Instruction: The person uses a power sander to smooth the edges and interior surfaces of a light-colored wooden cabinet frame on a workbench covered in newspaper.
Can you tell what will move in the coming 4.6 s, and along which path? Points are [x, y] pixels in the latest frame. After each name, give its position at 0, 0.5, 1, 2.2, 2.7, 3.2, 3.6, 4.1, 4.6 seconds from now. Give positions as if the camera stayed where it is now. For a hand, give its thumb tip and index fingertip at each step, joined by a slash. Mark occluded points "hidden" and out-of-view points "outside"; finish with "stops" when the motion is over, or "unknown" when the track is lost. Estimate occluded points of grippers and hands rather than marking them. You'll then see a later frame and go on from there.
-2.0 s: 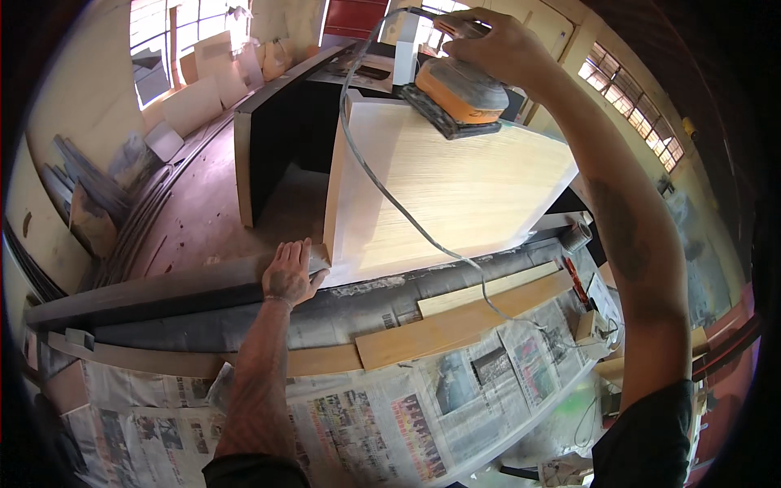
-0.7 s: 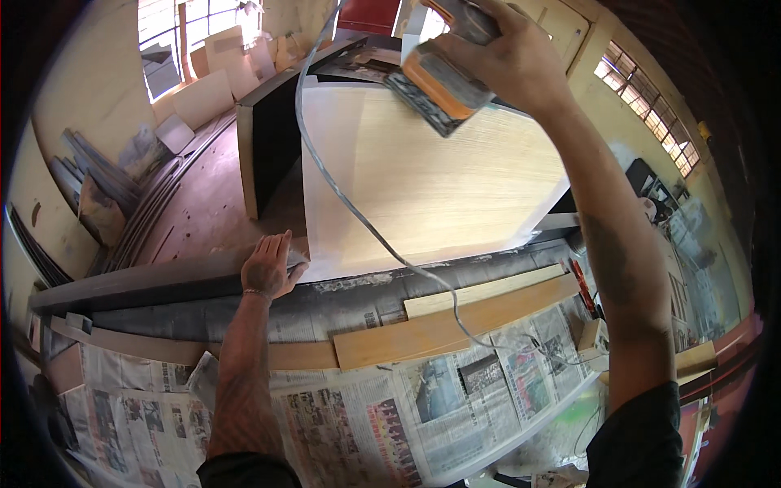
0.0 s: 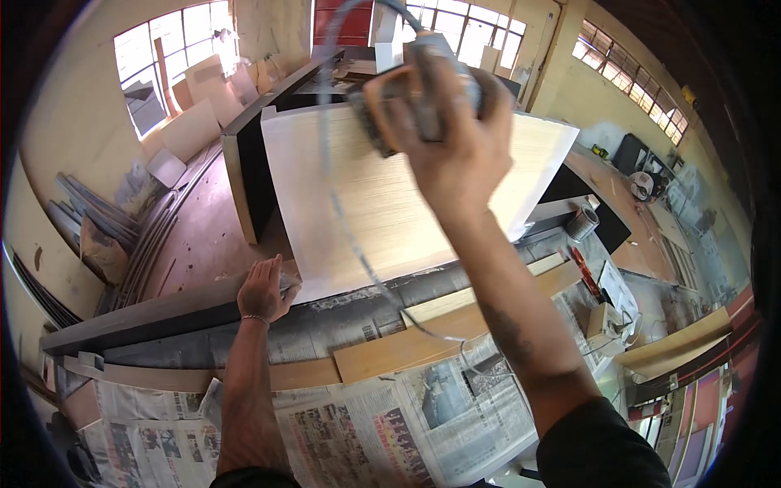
orange and grey corded power sander: [412, 95] [554, 132] [548, 149] [482, 251] [389, 273] [374, 230] [503, 269] [507, 445] outside
left hand: [294, 284]/[278, 253] [286, 286]/[275, 255] [280, 288]/[266, 260] [278, 287]/[265, 260] [297, 284]/[283, 251] [303, 283]/[291, 247] [303, 282]/[298, 247] [288, 331]/[293, 326] outside/[239, 458]
right hand: [401, 104]/[430, 54] [564, 125]/[603, 128] [560, 149]/[589, 155] [497, 251]/[499, 261] [396, 284]/[415, 285] [377, 243]/[419, 237] [517, 279]/[539, 271] [523, 458]/[546, 440] outside

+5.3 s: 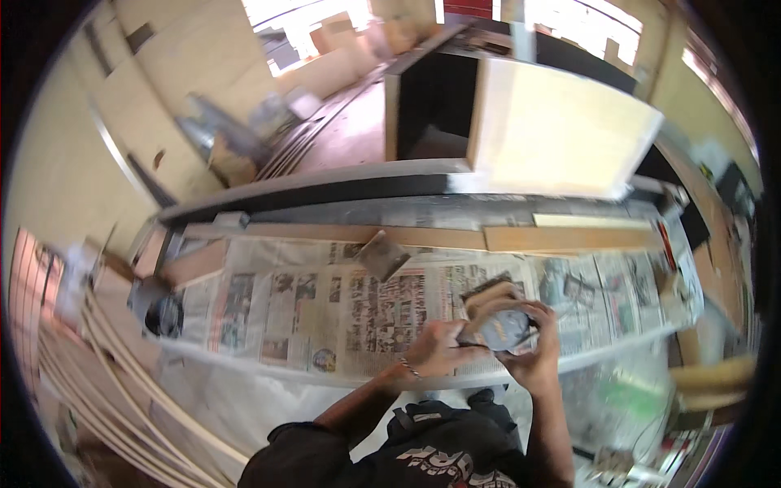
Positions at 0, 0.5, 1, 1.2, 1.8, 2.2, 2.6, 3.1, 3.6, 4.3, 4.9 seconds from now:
orange and grey corded power sander: [498, 320] [541, 326] [616, 325] [627, 325] [647, 308] [661, 329] [636, 325] [642, 298] [646, 297] stops
left hand: [483, 347]/[471, 330] [532, 354]/[518, 330] [589, 351]/[580, 338] [607, 349]/[600, 336] [638, 322]/[628, 317] [634, 352]/[644, 333] [618, 330]/[630, 315] [472, 359]/[459, 343] [455, 360]/[439, 352] [456, 362]/[445, 352] [464, 363]/[450, 352]
right hand: [494, 343]/[525, 305] [530, 348]/[565, 315] [604, 350]/[632, 314] [619, 348]/[646, 315] [630, 357]/[637, 344] [666, 343]/[650, 342] [629, 333]/[622, 328] [631, 305]/[629, 304] [634, 301]/[629, 301] [635, 297]/[628, 301] [635, 301]/[629, 310]

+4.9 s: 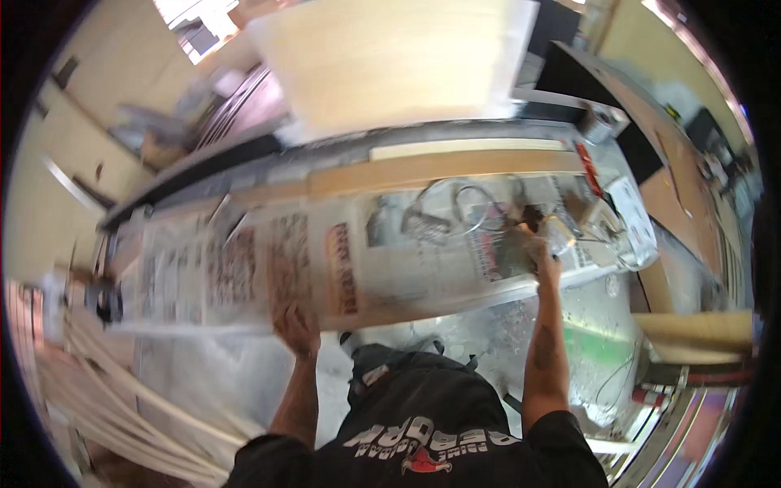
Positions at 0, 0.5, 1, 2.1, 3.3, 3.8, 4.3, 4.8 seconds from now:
left hand: [306, 313]/[290, 303] [355, 267]/[387, 263] [384, 379]/[400, 363] [346, 233]/[349, 209] [379, 209]/[378, 183] [385, 208]/[383, 188] [322, 146]/[295, 126] [294, 145]/[286, 120]
right hand: [536, 236]/[535, 247] [541, 280]/[558, 242] [427, 379]/[417, 363] [491, 296]/[509, 278] [521, 280]/[530, 274] [528, 280]/[535, 273] [524, 284]/[531, 275] [501, 267]/[510, 258]

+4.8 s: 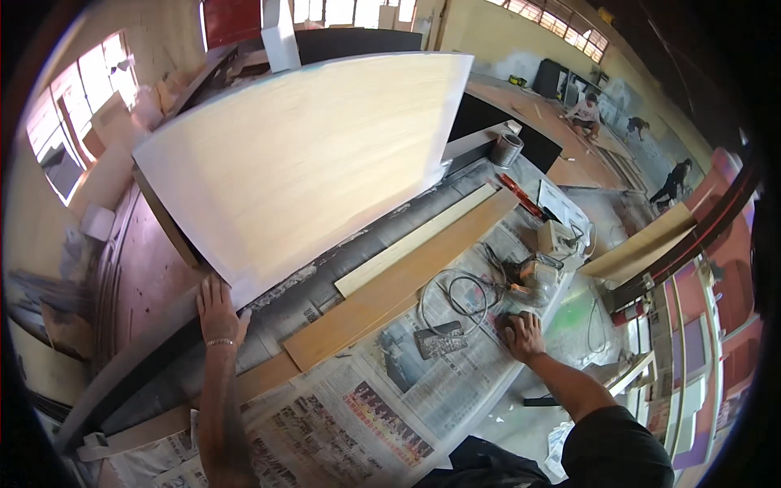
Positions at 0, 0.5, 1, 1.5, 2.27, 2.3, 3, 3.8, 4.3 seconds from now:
left hand: [244, 303]/[222, 275] [147, 151]/[123, 133] [448, 76]/[442, 60] [456, 85]/[462, 74] [428, 150]/[434, 130] [428, 160]/[430, 138] [451, 180]/[443, 161] [227, 146]/[220, 125] [237, 157]/[214, 147]
right hand: [509, 326]/[513, 315] [505, 330]/[508, 319] [499, 354]/[501, 344] [547, 336]/[545, 326] [546, 327]/[543, 316] [546, 327]/[544, 316] [546, 324]/[547, 320] [545, 301]/[542, 301] [569, 337]/[566, 334]

